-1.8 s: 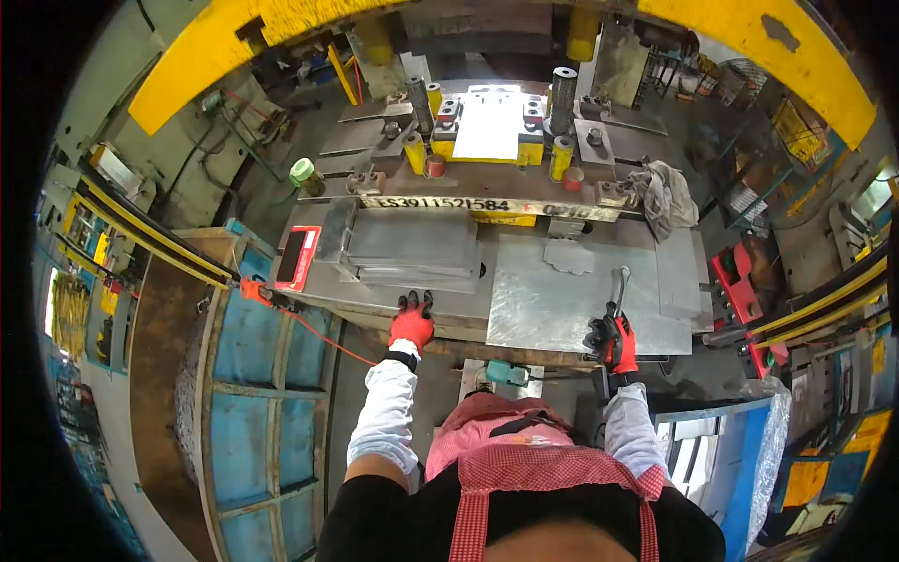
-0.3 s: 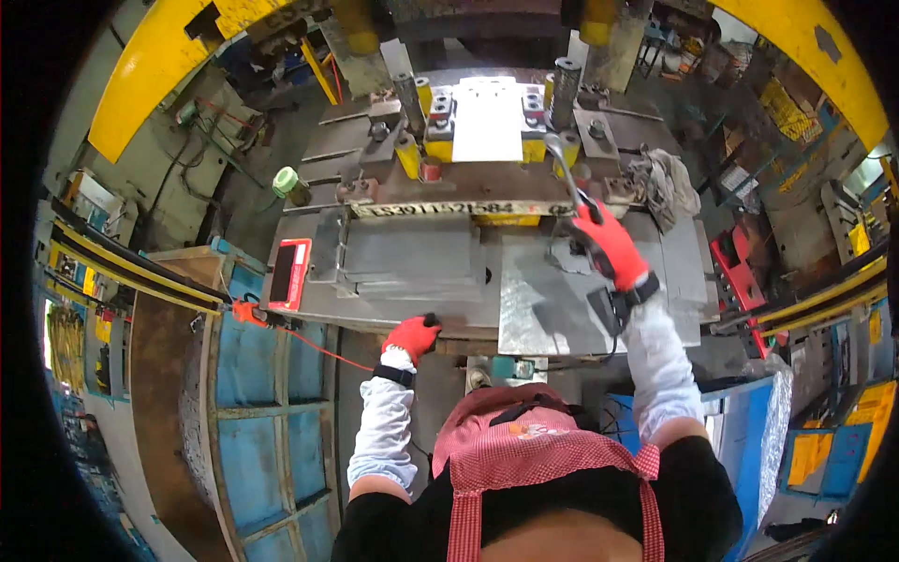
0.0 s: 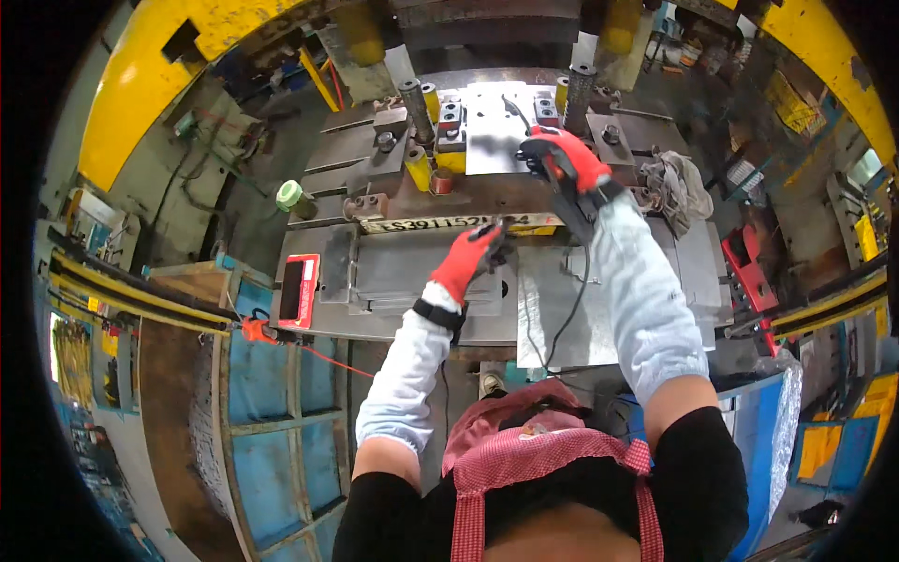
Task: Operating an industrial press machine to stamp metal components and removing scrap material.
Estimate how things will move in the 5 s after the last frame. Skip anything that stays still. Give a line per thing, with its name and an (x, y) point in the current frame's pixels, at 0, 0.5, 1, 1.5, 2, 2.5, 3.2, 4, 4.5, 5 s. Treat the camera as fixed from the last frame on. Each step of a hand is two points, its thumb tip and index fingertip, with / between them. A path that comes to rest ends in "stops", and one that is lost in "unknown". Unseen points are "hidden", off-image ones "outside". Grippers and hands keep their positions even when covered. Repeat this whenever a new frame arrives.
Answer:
long metal pickup tool: (523, 122) (617, 291) (609, 267) (565, 247) (539, 151) (642, 300) (644, 301) (644, 302) (643, 302) (644, 288)
rectangular steel sheet: (494, 129) (497, 129) (490, 270) (531, 260) (500, 148) (501, 146) (500, 145) (499, 157) (498, 143) (500, 146)
small stamped metal plate: (496, 105) (586, 262) hidden hidden hidden (592, 263) stops
left hand: (498, 229)/(508, 228) (491, 164)/(503, 164) (429, 223)/(442, 209) (433, 191)/(468, 194) (480, 202)/(512, 200) (479, 197)/(509, 194) stops
right hand: (544, 143)/(538, 142) (620, 326)/(621, 306) (622, 330)/(628, 282) (594, 301)/(584, 263) (546, 174)/(546, 171) (635, 324)/(638, 303) (637, 327)/(638, 308) (638, 325)/(639, 310) (637, 326)/(638, 310) (633, 327)/(644, 297)

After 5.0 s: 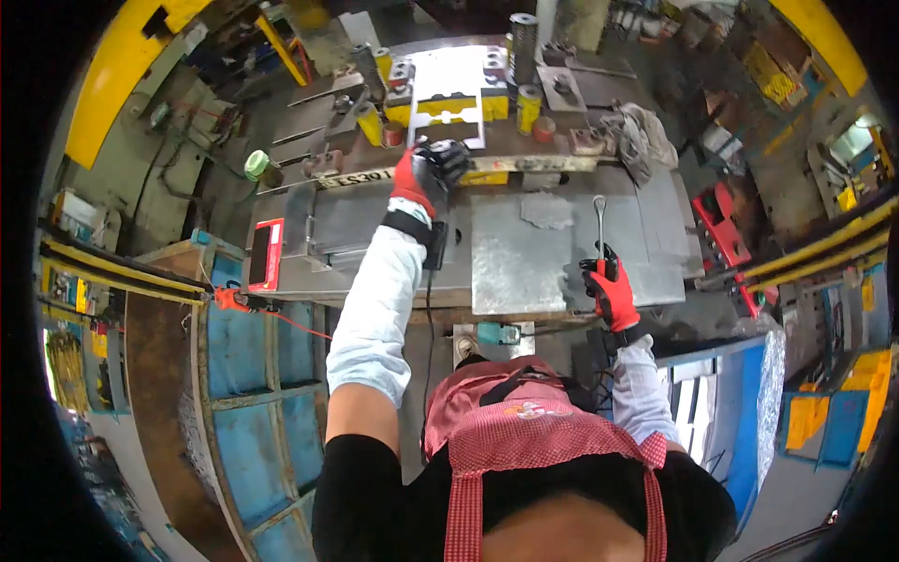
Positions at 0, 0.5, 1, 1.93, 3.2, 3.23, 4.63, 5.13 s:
long metal pickup tool: (601, 232) (478, 73) (586, 227) (513, 229) (490, 167) (482, 165) (596, 241) (597, 241)
rectangular steel sheet: (447, 96) (453, 95) (429, 190) hidden hidden hidden hidden hidden
rectangular steel sheet: (354, 221) (354, 221) (354, 221) (354, 221) (448, 96) stops
small stamped metal plate: hidden (453, 65) (546, 207) stops
left hand: (422, 140)/(448, 140) (417, 135)/(434, 125) (371, 240)/(382, 227) (304, 323)/(316, 316) (427, 122)/(435, 118) (420, 124)/(427, 118) (424, 132)/(436, 123) (424, 132)/(436, 124)
right hand: (591, 272)/(602, 242) (478, 91)/(471, 85) (591, 258)/(587, 236) (524, 261)/(522, 235) (512, 212)/(501, 197) (507, 208)/(496, 195) (588, 265)/(584, 264) (587, 265)/(588, 260)

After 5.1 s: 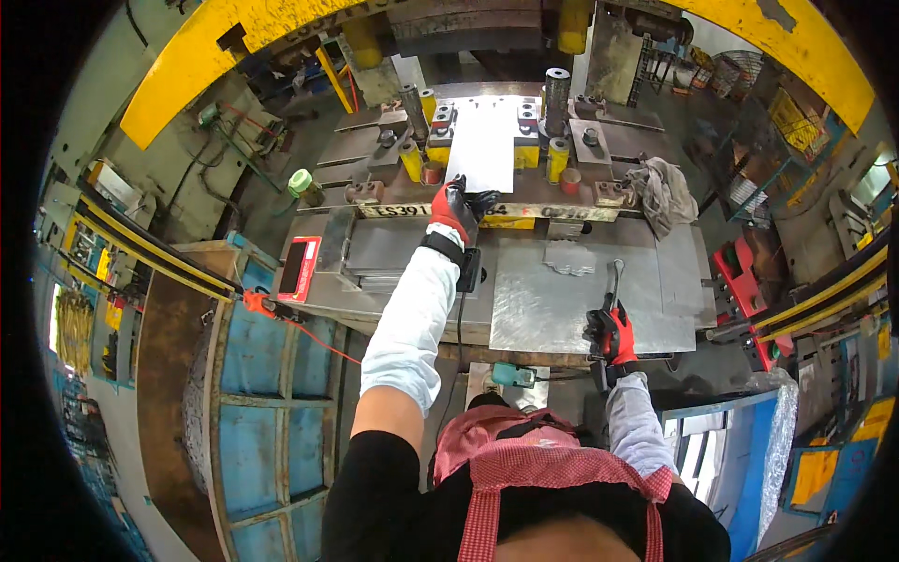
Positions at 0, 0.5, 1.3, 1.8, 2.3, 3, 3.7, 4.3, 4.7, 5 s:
long metal pickup tool: (615, 289) (618, 291) (618, 290) (543, 157) (588, 197) (616, 289) (626, 297) stops
rectangular steel sheet: (483, 143) (487, 161) (486, 143) (481, 139) (477, 149) (477, 125) (487, 127) stops
small stamped metal plate: hidden hidden hidden hidden (552, 162) (570, 257) stops
left hand: (463, 174)/(474, 168) (456, 174)/(474, 173) (460, 174)/(474, 170) (463, 179)/(483, 179) (459, 182)/(488, 196) (469, 148)/(487, 148) (437, 333)/(430, 306) (433, 324)/(431, 305) stops
right hand: (604, 312)/(606, 308) (605, 312)/(607, 308) (604, 314)/(601, 310) (549, 196)/(548, 177) (596, 234)/(590, 219) (609, 316)/(607, 311) (616, 318)/(615, 312) (615, 318)/(614, 308) stops

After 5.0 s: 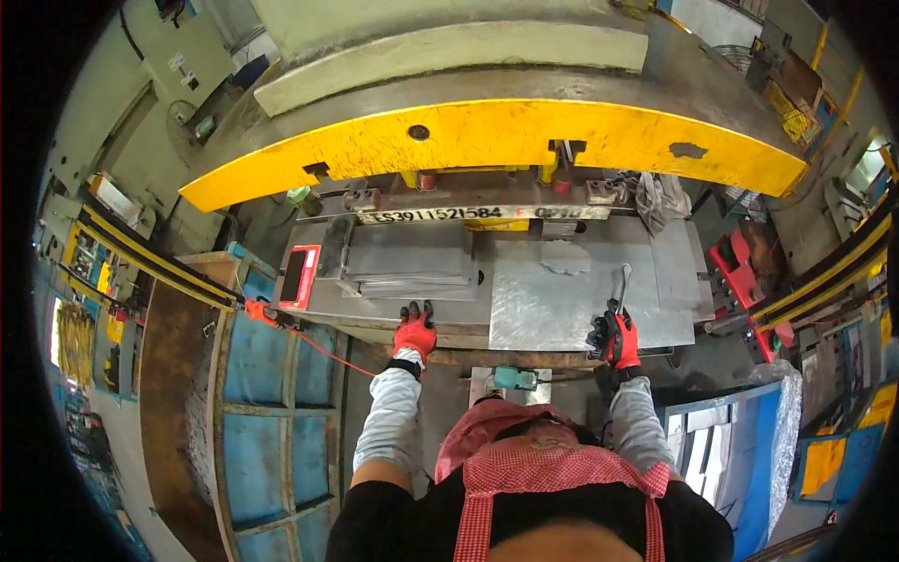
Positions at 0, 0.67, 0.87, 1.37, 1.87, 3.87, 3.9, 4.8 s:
long metal pickup tool: (622, 294) (622, 298) (624, 265) (514, 121) (595, 274) (613, 286) (617, 291) (624, 294)
small stamped metal plate: hidden hidden hidden (494, 110) (565, 246) (564, 256) stops
left hand: (432, 328)/(427, 308) (432, 329)/(427, 307) (433, 331)/(426, 312) (471, 223)/(474, 217) (476, 164)/(488, 162) (458, 185)/(480, 185) stops
right hand: (610, 315)/(612, 302) (608, 329)/(618, 307) (605, 305)/(615, 278) (506, 138)/(503, 143) (596, 306)/(597, 285) (605, 303)/(610, 286) (607, 311)/(610, 295) (617, 314)/(616, 308)

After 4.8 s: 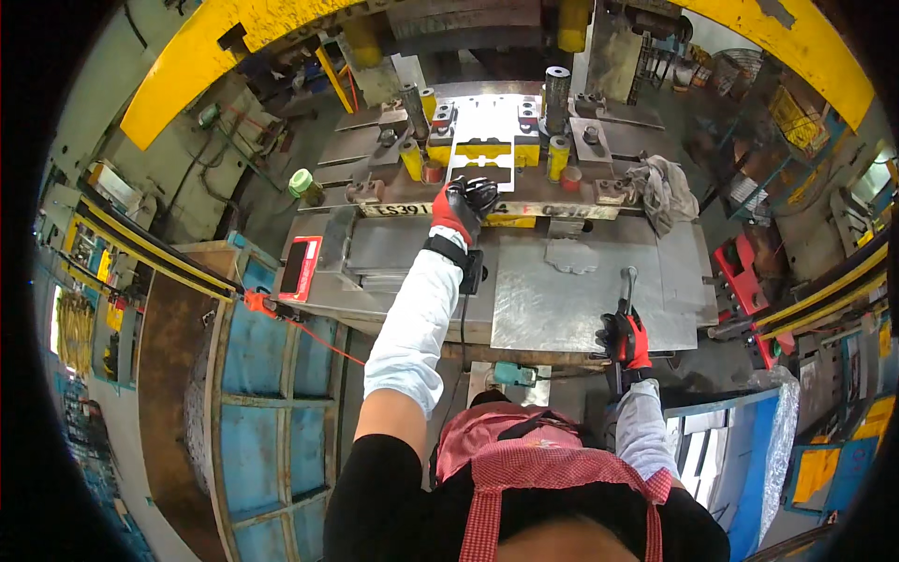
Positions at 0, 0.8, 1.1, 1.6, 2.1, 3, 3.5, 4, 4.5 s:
long metal pickup tool: (629, 296) (627, 296) (628, 301) (585, 208) (530, 139) (607, 268) (627, 283) (632, 292) (636, 291)
rectangular steel sheet: (485, 142) (483, 156) (490, 141) (482, 140) (469, 149) (215, 384) hidden hidden hidden
small stamped metal plate: hidden hidden hidden hidden (496, 105) (574, 257) (574, 257) (569, 252) (568, 251)
left hand: (460, 177)/(484, 177) (456, 178)/(477, 175) (453, 176)/(471, 176) (466, 180)/(485, 181) (449, 211)/(459, 206) (238, 425)/(241, 410) (492, 314)/(497, 301) (588, 286)/(592, 269) (563, 321)/(574, 305)
right hand: (622, 316)/(621, 310) (621, 314)/(618, 314) (624, 316)/(622, 307) (582, 255)/(594, 221) (538, 174)/(532, 161) (614, 298)/(608, 298) (613, 307)/(620, 290) (620, 313)/(623, 300) (617, 317)/(621, 305)

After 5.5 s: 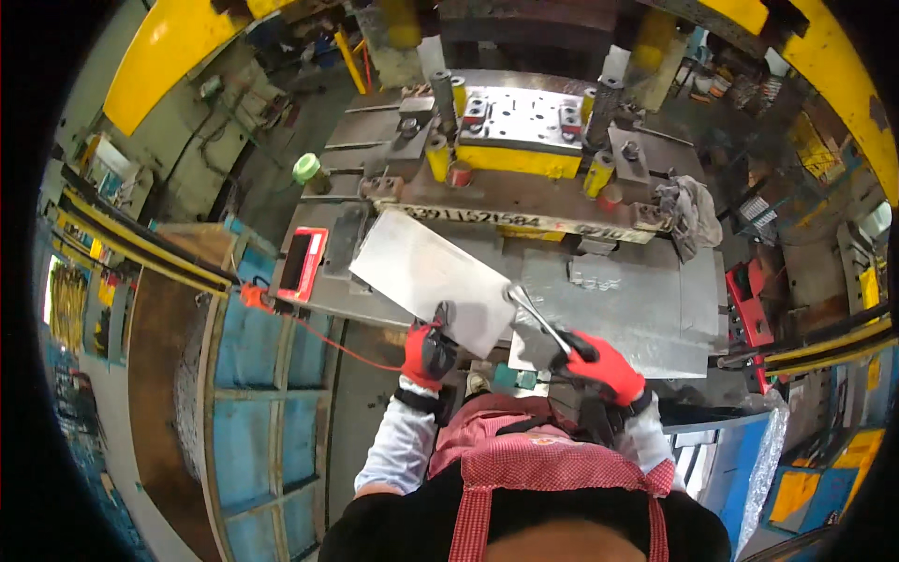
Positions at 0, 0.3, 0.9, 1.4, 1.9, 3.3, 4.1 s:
long metal pickup tool: (544, 323) (591, 290) (577, 233) (628, 284) (640, 322) (642, 319) (648, 253)
rectangular steel sheet: (433, 281) (526, 189) (527, 149) (527, 147) (520, 146) (519, 153) (527, 152)
left hand: (447, 311)/(446, 293) (497, 207)/(506, 201) (497, 194)/(520, 190) (507, 186)/(523, 189) (500, 180)/(518, 182) (496, 180)/(512, 182) (504, 185)/(520, 189)
right hand: (569, 366)/(561, 329) (596, 346)/(593, 311) (594, 278)/(586, 260) (625, 319)/(625, 301) (634, 342)/(636, 337) (634, 340)/(632, 332) (628, 294)/(639, 271)

